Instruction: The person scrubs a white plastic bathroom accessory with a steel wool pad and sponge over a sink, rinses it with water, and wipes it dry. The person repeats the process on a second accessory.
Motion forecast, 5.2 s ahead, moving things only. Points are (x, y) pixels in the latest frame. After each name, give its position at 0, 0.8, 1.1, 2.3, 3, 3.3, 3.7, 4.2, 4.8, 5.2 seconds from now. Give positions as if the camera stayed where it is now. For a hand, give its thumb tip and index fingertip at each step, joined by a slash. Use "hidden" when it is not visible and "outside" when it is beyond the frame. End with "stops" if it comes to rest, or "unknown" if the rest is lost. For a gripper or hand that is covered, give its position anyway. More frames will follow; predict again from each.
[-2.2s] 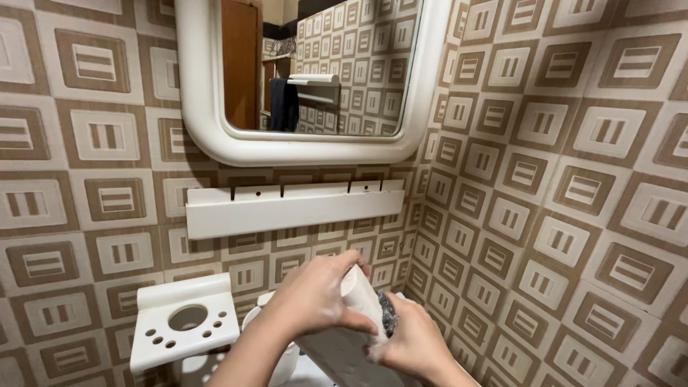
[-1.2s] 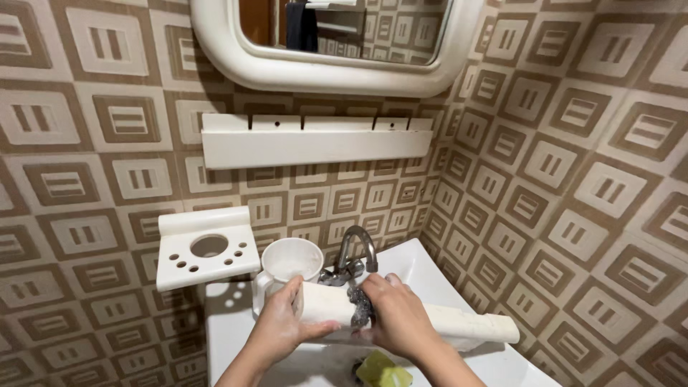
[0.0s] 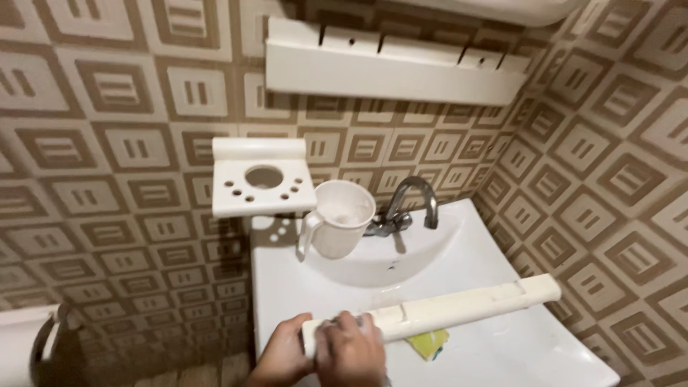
long white plastic shelf: (435, 312) (438, 312) (442, 310) (427, 306) (440, 306) (459, 298) (442, 299) (434, 300) (450, 307) (455, 303)
gray steel wool pad: (328, 331) (344, 320) (350, 316) (453, 295) (472, 290) (430, 294) (486, 291) (466, 284) (529, 304) (540, 295)
left hand: (328, 354)/(326, 330) (333, 341)/(331, 337) (331, 356)/(325, 339) (320, 345)/(342, 310) (316, 329)/(342, 293) (319, 323)/(342, 284) (318, 324)/(340, 282) (317, 324)/(338, 286) (323, 324)/(345, 288) (326, 318)/(349, 286)
right hand: (323, 329)/(326, 328) (314, 328)/(321, 324) (343, 317)/(345, 317) (442, 292)/(448, 287) (458, 289)/(460, 283) (416, 301)/(421, 290) (475, 288)/(478, 285) (446, 286)/(451, 277) (524, 330)/(517, 284) (557, 304)/(538, 278)

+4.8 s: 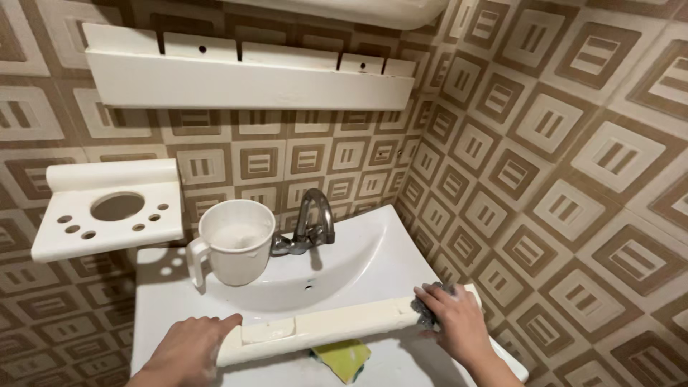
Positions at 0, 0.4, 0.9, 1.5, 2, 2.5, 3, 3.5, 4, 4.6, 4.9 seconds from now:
long white plastic shelf: (349, 322) (363, 316) (364, 276) (398, 191) (355, 208) (387, 218) stops
gray steel wool pad: (429, 309) (437, 298) (468, 247) (282, 183) (401, 137) (421, 153) (426, 148) (451, 192) (459, 196) (442, 194) (488, 207)
left hand: (199, 365)/(233, 318) (216, 355)/(246, 314) (299, 296)/(306, 270) (319, 254)/(313, 204) (325, 246)/(317, 199) (375, 198)/(350, 154) (374, 182)/(357, 157) stops
right hand: (426, 336)/(416, 289) (452, 305)/(434, 280) (399, 248)/(401, 235) (308, 209)/(302, 183) (377, 142)/(409, 123) (402, 147)/(416, 149) (396, 152)/(406, 148) (397, 146)/(404, 141) (408, 150)/(413, 148) (385, 144)/(393, 143) (433, 155)/(444, 155)

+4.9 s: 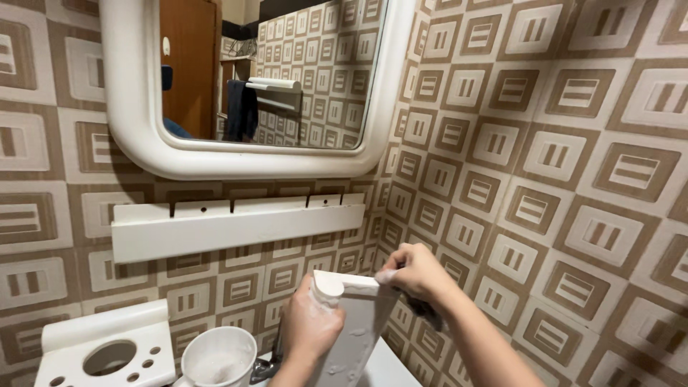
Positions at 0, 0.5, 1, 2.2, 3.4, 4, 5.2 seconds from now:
long white plastic shelf: (355, 331) (354, 341) (352, 346) (348, 336) stops
gray steel wool pad: (426, 312) (370, 313) (363, 312) (352, 295) (382, 267) (344, 261) (415, 315)
right hand: (379, 276)/(387, 274) (322, 280)/(331, 279) (313, 277)/(325, 271) (312, 268)/(323, 264) (361, 268)/(373, 270) (322, 269)/(338, 265) (381, 269)/(377, 276)

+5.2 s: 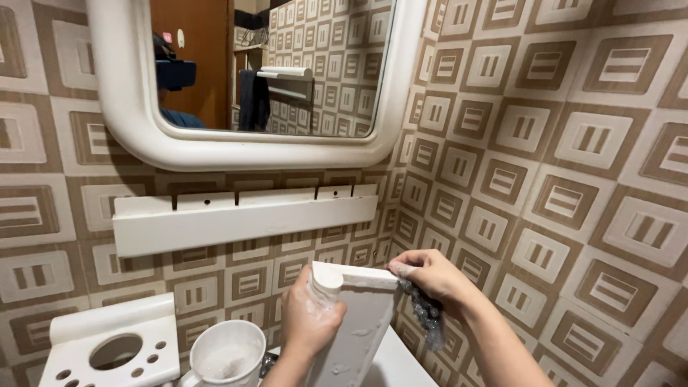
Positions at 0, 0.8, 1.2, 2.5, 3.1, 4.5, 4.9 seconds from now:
long white plastic shelf: (356, 328) (357, 325) (356, 334) outside outside outside outside
gray steel wool pad: (427, 312) (420, 310) (414, 309) outside outside outside outside
left hand: (336, 297)/(326, 274) (338, 299)/(327, 275) (339, 302)/(329, 279) outside outside outside outside
right hand: (390, 262)/(387, 269) (398, 260)/(394, 269) (412, 252)/(400, 267) (470, 361)/(462, 369) outside outside outside

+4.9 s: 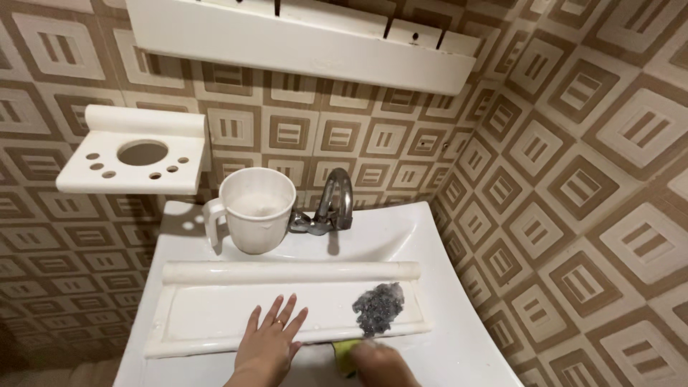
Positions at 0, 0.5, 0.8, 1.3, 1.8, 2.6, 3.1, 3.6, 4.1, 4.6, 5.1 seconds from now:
gray steel wool pad: (378, 307) (378, 307) (378, 307) (378, 307) (378, 307) (378, 307) (355, 303) (361, 297) stops
yellow and green sponge: (344, 356) (336, 357) hidden hidden hidden hidden (353, 358) (343, 361) (333, 360) (261, 317) (300, 301)
white toothbrush holder with holes: (140, 153) (140, 153) (140, 153) (136, 152) (135, 155) (168, 227) (228, 312) (232, 325) (250, 336) (265, 308) (259, 330)
left hand: (298, 343)/(305, 309) (274, 316)/(278, 285) (168, 223)/(184, 221) (84, 147)/(114, 158) (112, 145)/(115, 157) (136, 208)/(162, 210) (211, 295)/(216, 294) (220, 306)/(216, 295) (241, 302)/(210, 299) (250, 316)/(237, 297) (248, 317)/(233, 301)
right hand: (363, 359)/(351, 339) (345, 374)/(350, 359) (310, 313)/(314, 311) (201, 155)/(194, 169) (183, 153)/(183, 166) (215, 204)/(213, 217) (373, 293)/(377, 291) outside/(364, 351) (361, 365)/(349, 346) (251, 354)/(265, 318) (297, 326)/(317, 303)

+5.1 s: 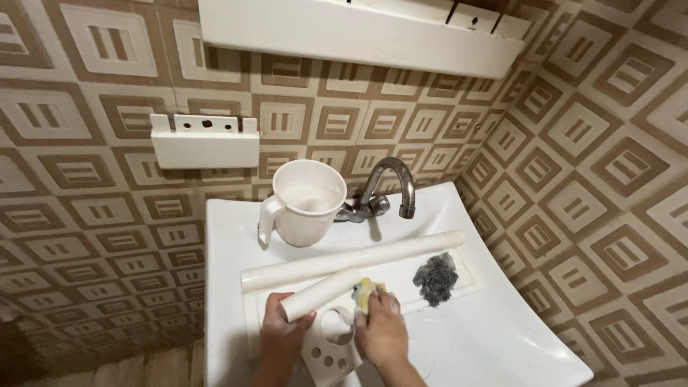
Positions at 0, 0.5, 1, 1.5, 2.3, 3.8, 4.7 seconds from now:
yellow and green sponge: (367, 292) (322, 335) (380, 319) (335, 329) (352, 295) (427, 313) (411, 272)
white toothbrush holder with holes: (331, 324) (335, 318) (344, 325) (349, 311) (387, 282) (387, 314) (380, 301)
left hand: (314, 312)/(295, 297) (313, 310)/(296, 296) (330, 314)/(338, 314) (327, 292)/(355, 308) (357, 314)/(362, 300) (380, 313)/(389, 295) (375, 314)/(376, 282)
right hand: (361, 315)/(374, 292) (316, 360)/(321, 333) (374, 335)/(385, 316) (331, 358)/(334, 334) (354, 318)/(352, 295) (442, 281)/(413, 278) (412, 316)/(410, 280)

